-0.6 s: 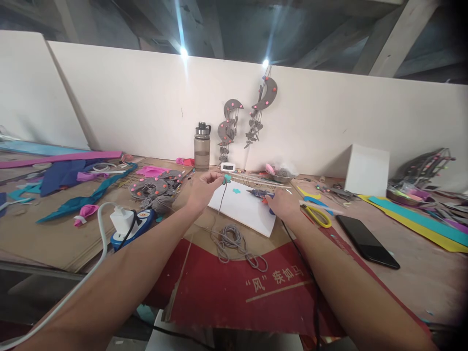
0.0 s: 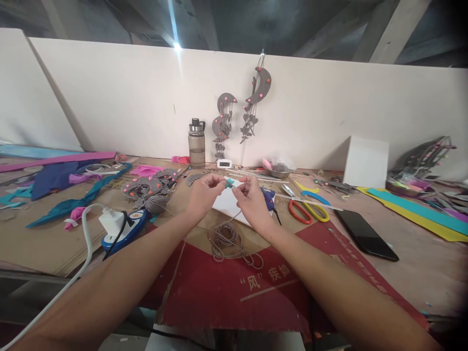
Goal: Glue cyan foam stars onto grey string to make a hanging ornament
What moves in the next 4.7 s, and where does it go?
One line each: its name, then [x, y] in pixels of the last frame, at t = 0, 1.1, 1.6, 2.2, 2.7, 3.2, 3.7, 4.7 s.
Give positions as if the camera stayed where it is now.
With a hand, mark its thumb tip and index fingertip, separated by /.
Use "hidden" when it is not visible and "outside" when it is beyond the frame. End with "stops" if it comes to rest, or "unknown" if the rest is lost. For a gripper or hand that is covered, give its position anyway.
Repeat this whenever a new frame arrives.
cyan foam star on grey string: [229, 182] [231, 187] [231, 190] [232, 191] [233, 192] [235, 192] [234, 193] [238, 188]
left hand: [225, 182]/[225, 184] [231, 184]/[228, 186] [232, 186]/[230, 188] [231, 190]/[231, 191] [231, 192]/[231, 194] [235, 189]/[235, 190] [234, 190]/[232, 195] [237, 196]/[236, 197]
right hand: [233, 189]/[239, 183] [237, 188]/[239, 192] [238, 187]/[239, 189] [238, 187]/[236, 188] [238, 190]/[237, 192] [238, 189]/[238, 191] [237, 190]/[237, 192] [243, 187]/[244, 191]

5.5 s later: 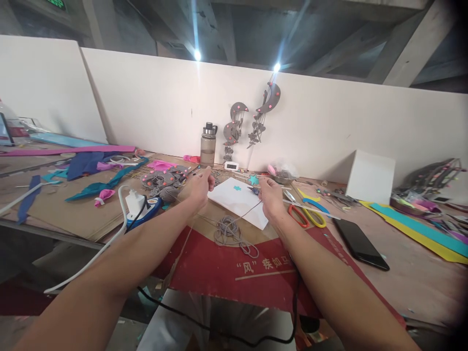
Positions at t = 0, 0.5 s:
left hand: [211, 166]/[210, 179] [195, 161]/[194, 169]

